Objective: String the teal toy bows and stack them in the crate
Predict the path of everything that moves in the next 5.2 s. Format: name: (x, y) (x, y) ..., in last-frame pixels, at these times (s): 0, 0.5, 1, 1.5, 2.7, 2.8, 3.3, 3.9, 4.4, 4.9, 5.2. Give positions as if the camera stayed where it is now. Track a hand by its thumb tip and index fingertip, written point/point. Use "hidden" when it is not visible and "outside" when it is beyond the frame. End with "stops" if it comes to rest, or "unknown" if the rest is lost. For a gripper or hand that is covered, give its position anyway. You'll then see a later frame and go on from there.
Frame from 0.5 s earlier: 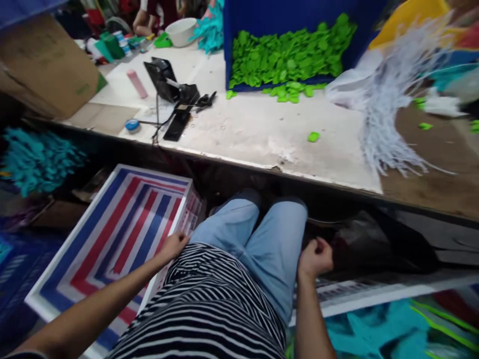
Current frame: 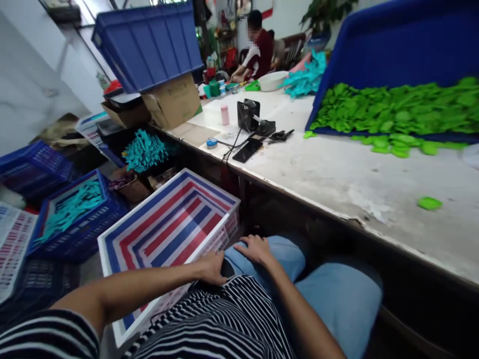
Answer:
smartphone with teal lock screen: hidden hidden (256, 206) (260, 190) (260, 175) (260, 172) (269, 155) (281, 162) (279, 164) (270, 162) (259, 159)
black smartphone playing video: (248, 150) (248, 150) (248, 150) (248, 150) (248, 150) (248, 150) (248, 150) (254, 148) (254, 148) (255, 143) (254, 140)
right hand: (234, 244)/(238, 240) (260, 243)/(259, 237) (285, 176)/(276, 178) (274, 151)/(267, 157) (273, 175)/(271, 179) (270, 171)/(265, 176) (267, 154)/(267, 159) (280, 159)/(281, 163) (281, 160)/(280, 164) (272, 161)/(271, 163) (253, 157)/(253, 159)

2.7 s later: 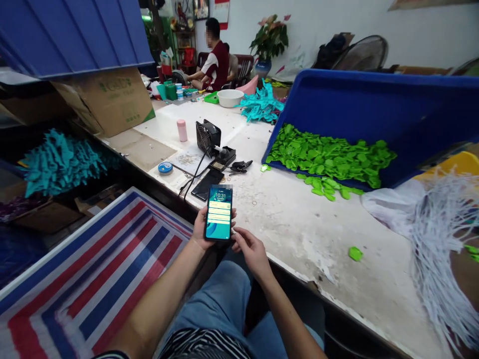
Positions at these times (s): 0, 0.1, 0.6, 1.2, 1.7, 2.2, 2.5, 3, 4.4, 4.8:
smartphone with teal lock screen: (219, 212) (220, 211) (228, 189) (239, 196) (238, 198) (229, 194) (218, 189) (217, 188) (206, 192) (206, 192)
black smartphone playing video: (206, 184) (206, 184) (206, 184) (212, 179) (213, 179) (214, 176) (213, 175) (214, 175) (213, 182) (213, 182)
left hand: (209, 205)/(228, 205) (210, 202)/(229, 203) (201, 200)/(202, 201) (217, 186)/(209, 177) (218, 188)/(206, 172) (215, 189)/(205, 169) (216, 186)/(201, 164) (216, 188)/(204, 167) (278, 239)/(275, 226) (277, 191)/(275, 182)
right hand: (235, 233)/(231, 228) (231, 227)/(225, 224) (227, 198)/(227, 200) (240, 203)/(241, 205) (241, 205)/(239, 205) (232, 203)/(230, 204) (212, 194)/(212, 196) (216, 198)/(215, 192) unknown

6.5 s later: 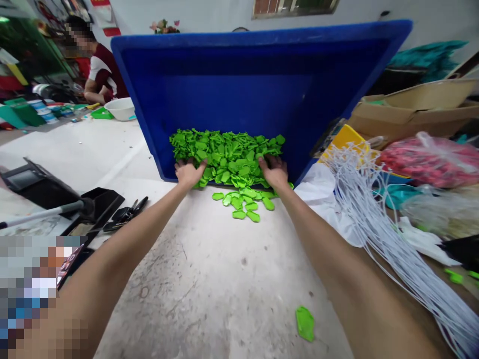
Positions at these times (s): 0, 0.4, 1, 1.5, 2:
heap of green plastic pieces: (231, 165) (230, 174) (233, 206) (223, 221) (222, 235)
left hand: (204, 160)/(192, 158) (202, 173)/(193, 165) (166, 164)/(161, 163) (162, 188)/(157, 187) (213, 250)/(197, 217)
right hand: (259, 157)/(263, 156) (255, 164)/(259, 162) (272, 190)/(272, 184) (250, 215)/(251, 202) (351, 283)/(363, 259)

